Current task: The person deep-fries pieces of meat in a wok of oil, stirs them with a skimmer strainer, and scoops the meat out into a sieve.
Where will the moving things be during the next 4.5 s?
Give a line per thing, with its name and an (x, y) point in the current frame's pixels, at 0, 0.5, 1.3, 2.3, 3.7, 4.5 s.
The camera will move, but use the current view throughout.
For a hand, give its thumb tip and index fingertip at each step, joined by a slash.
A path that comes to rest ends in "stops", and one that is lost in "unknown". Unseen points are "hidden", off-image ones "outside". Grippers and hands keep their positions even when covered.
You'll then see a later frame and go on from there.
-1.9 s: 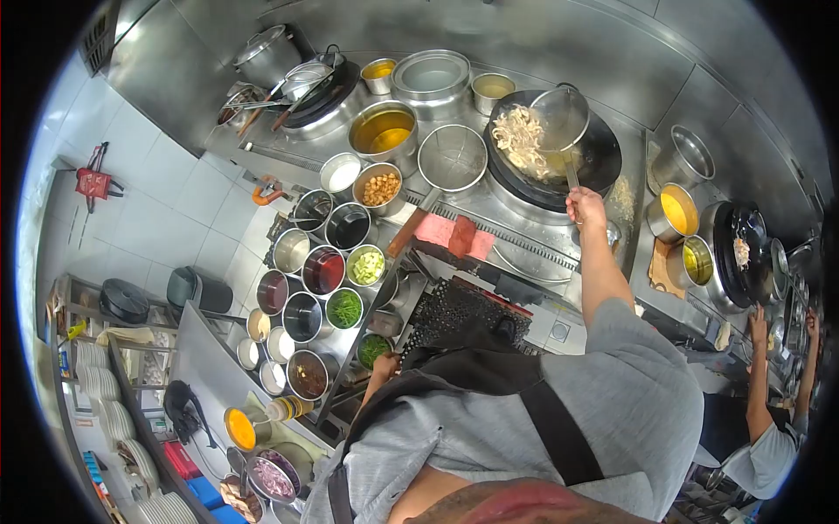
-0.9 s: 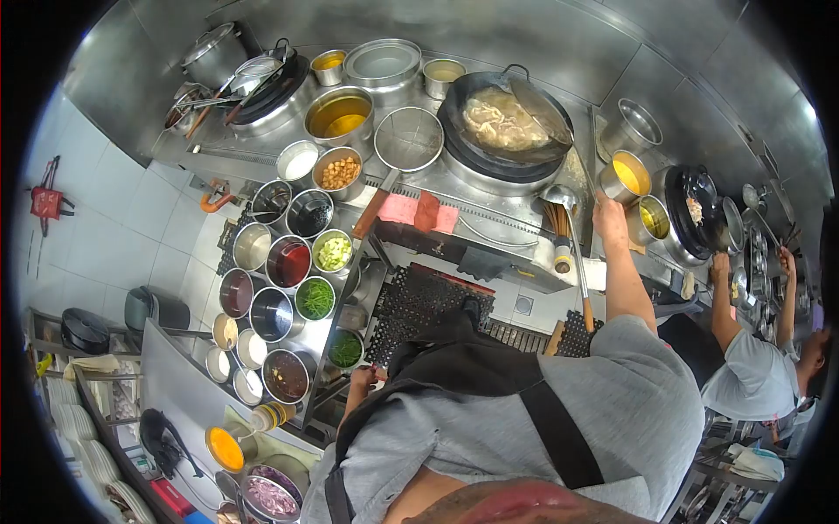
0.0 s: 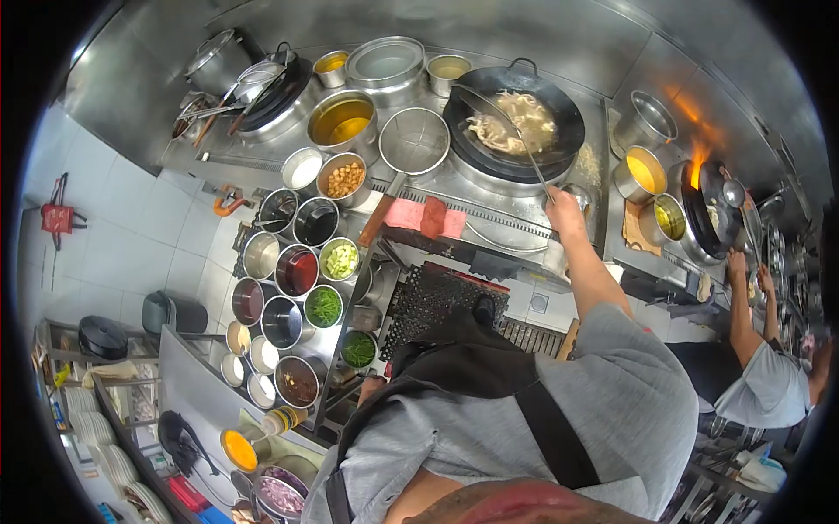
metal-handled mesh skimmer: (488, 107) (531, 94) (519, 106) (523, 92) (522, 100) (541, 111)
batch of pale meat strips: (513, 124) (513, 123) (504, 126) (492, 113) (507, 125) (512, 121)
left hand: (386, 385)/(384, 383) (382, 381)/(383, 379) (391, 376)/(389, 375) (394, 380)/(392, 381) (398, 382)/(396, 382) (408, 335)/(406, 336)
right hand: (554, 201)/(550, 190) (583, 187)/(579, 176) (567, 205)/(566, 192) (549, 165)/(547, 161) (588, 187)/(584, 179) (612, 198)/(609, 185)

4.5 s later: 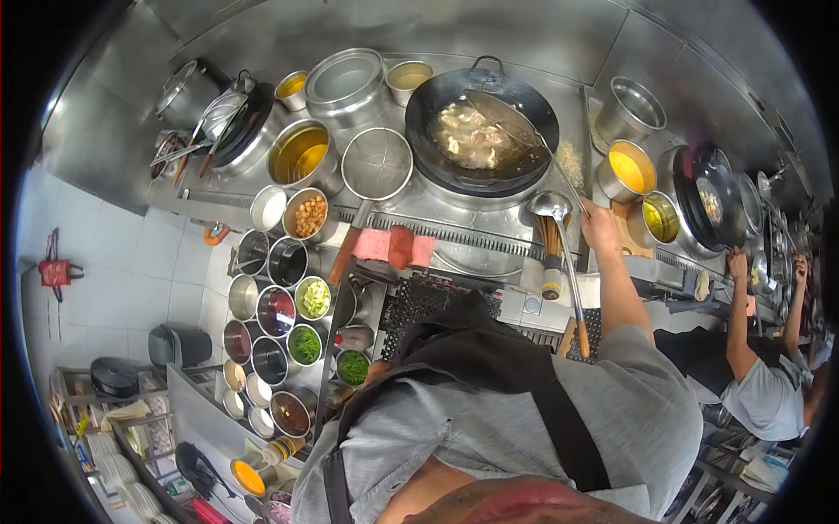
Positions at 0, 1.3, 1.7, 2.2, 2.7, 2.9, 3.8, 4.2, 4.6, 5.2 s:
metal-handled mesh skimmer: (505, 119) (493, 100) (469, 116) (482, 118) (513, 100) (492, 95) (488, 131) stops
left hand: (393, 360)/(391, 359) (367, 359)/(368, 352) (367, 350)/(367, 351) (367, 348)/(368, 350) (368, 349)/(368, 351) (365, 348)/(366, 348) (375, 334)/(376, 334) (379, 329)/(377, 327) (403, 342)/(401, 341) (474, 337)/(474, 337)
right hand: (587, 217)/(584, 201) (544, 192)/(542, 180) (522, 197)/(517, 180) (534, 226)/(534, 208) (540, 198)/(542, 187) (526, 190)/(534, 175) (509, 385)/(514, 381) (515, 367)/(518, 363) (551, 413)/(552, 408) (530, 464)/(531, 461)

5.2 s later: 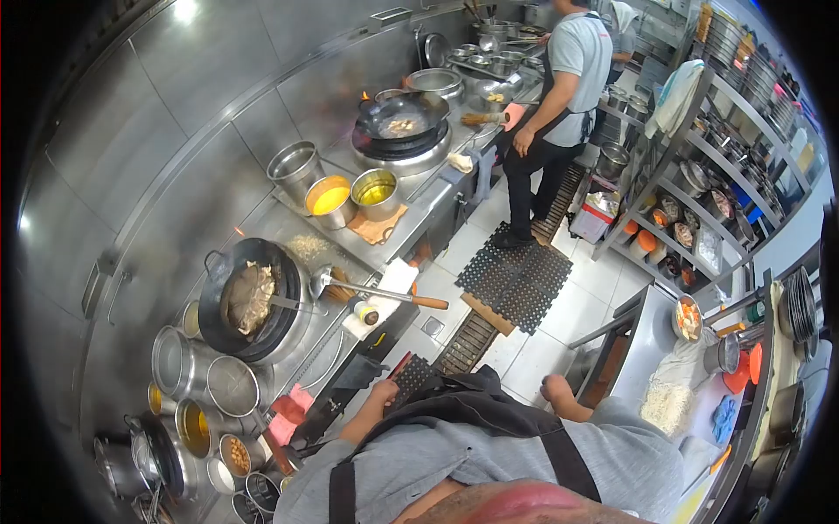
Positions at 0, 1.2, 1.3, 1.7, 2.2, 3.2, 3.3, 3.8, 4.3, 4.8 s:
metal-handled mesh skimmer: (245, 297) (245, 297) (245, 297) (245, 297) (245, 297) (245, 297) (245, 297) (245, 297) (245, 297) (233, 252)
left hand: (394, 394)/(395, 394) (389, 407)/(389, 410) (393, 410)/(393, 411) (398, 394)/(399, 398) (392, 350)/(384, 343) (402, 348)/(392, 332) (401, 349)/(391, 334) (389, 415)/(386, 414) (366, 465)/(364, 467) (378, 480)/(378, 482)
right hand: (543, 387)/(543, 384) (512, 362)/(512, 356) (518, 367)/(518, 361) (533, 377)/(534, 371) (463, 386)/(457, 359) (426, 349)/(435, 321) (451, 362)/(459, 346) (440, 360)/(445, 354) (302, 318)/(291, 304) (289, 284)/(282, 276)

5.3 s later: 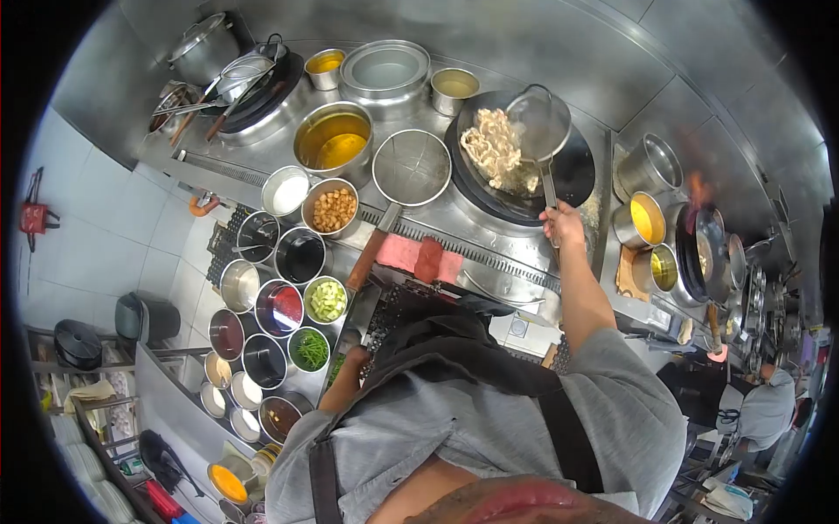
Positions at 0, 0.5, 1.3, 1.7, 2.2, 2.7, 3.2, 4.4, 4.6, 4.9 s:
metal-handled mesh skimmer: (536, 126) (518, 133) (577, 144) (530, 138) (513, 132) (509, 120) (497, 119) (434, 138) (446, 114) (521, 113)
wooden-handled wire sieve: (412, 169) (412, 169) (412, 169) (410, 169) (416, 169) (424, 161) (425, 161) (437, 191) (443, 198) (443, 196)
batch of pale meat strips: (493, 145) (518, 170) (523, 163) (495, 153) (484, 153) (488, 147) (487, 149) (458, 189) stops
left hand: (370, 354)/(367, 356) (378, 343)/(373, 343) (368, 259)/(356, 248) (374, 265)/(364, 253) (391, 275)/(389, 263) (402, 263)/(400, 251) (403, 264)/(401, 254) (420, 289)/(419, 282) (422, 295)/(422, 290) (422, 294)/(422, 289)
right hand: (548, 210)/(546, 206) (583, 255)/(583, 235) (594, 242)/(593, 235) (542, 223)/(542, 225) (544, 235)/(540, 225) (543, 234)/(544, 217) (558, 236)/(556, 217) (550, 252)/(546, 231) (554, 248)/(551, 227) (578, 249)/(576, 230)

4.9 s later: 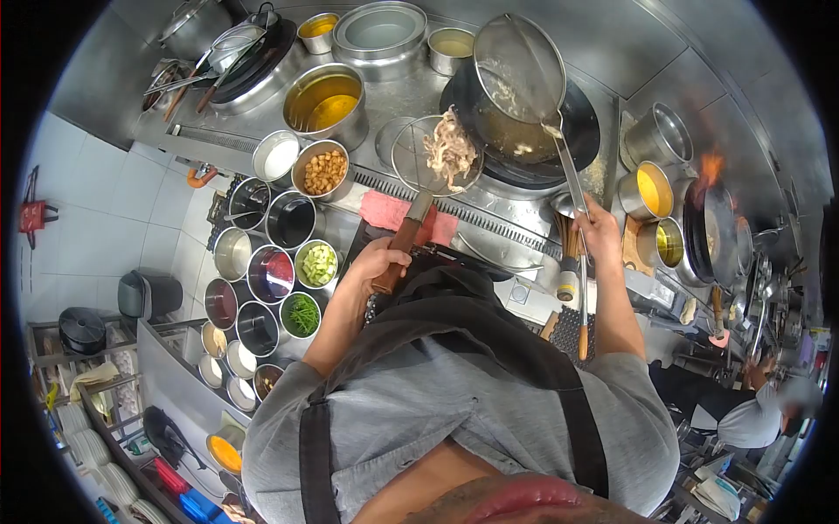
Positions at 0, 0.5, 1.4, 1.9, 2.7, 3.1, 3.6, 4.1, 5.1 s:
metal-handled mesh skimmer: (520, 71) (553, 77) (524, 92) (455, 88) (505, 59) (593, 104) (522, 105) (528, 92) (626, 67)
wooden-handled wire sieve: (437, 156) (425, 153) (413, 135) (412, 133) (409, 136) (404, 135) stops
batch of pale meat strips: (450, 148) (436, 146) (424, 126) (422, 125) (413, 130) stops
left hand: (409, 258)/(409, 252) (393, 268)/(392, 258) (390, 253)/(389, 242) (392, 243)/(390, 237) (383, 240)/(383, 234) (375, 231)/(376, 226) (371, 234)/(372, 230) (358, 237)/(361, 238) (354, 240)/(353, 238)
right hand: (577, 214)/(576, 194) (593, 213)/(594, 195) (537, 182)/(536, 187) (530, 222)/(530, 200) (560, 202)/(563, 183) (605, 203)/(612, 191) (549, 181)/(548, 185) (567, 195)/(564, 195) (620, 161)/(621, 155)

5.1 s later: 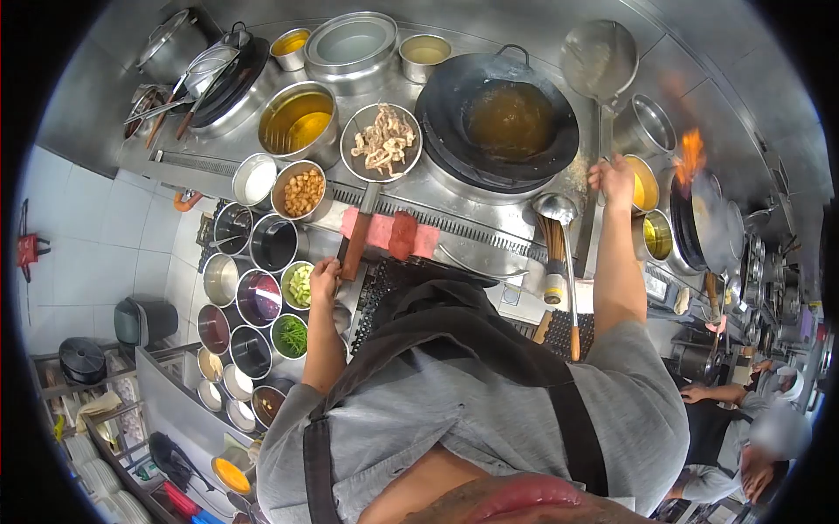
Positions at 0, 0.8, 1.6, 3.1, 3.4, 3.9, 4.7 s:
metal-handled mesh skimmer: (599, 62) (616, 106) (595, 87) (610, 107) (591, 94) (560, 113) (509, 116)
wooden-handled wire sieve: (381, 144) (381, 144) (381, 144) (410, 116) (488, 88) (435, 38) (386, 149)
batch of pale meat strips: (384, 140) (384, 140) (384, 140) (423, 109) (498, 91) (521, 126) (506, 137)
left hand: (337, 259)/(335, 257) (354, 157)/(349, 157) (359, 153)/(352, 154) (364, 272)/(362, 259) (410, 186)/(407, 162) (371, 183)/(364, 152) (360, 248)/(361, 247)
right hand: (599, 160)/(600, 153) (618, 212)/(619, 202) (611, 210)/(613, 195) (606, 203)/(612, 189) (597, 219)/(601, 202) (603, 258)/(606, 237) (537, 213)/(544, 196)

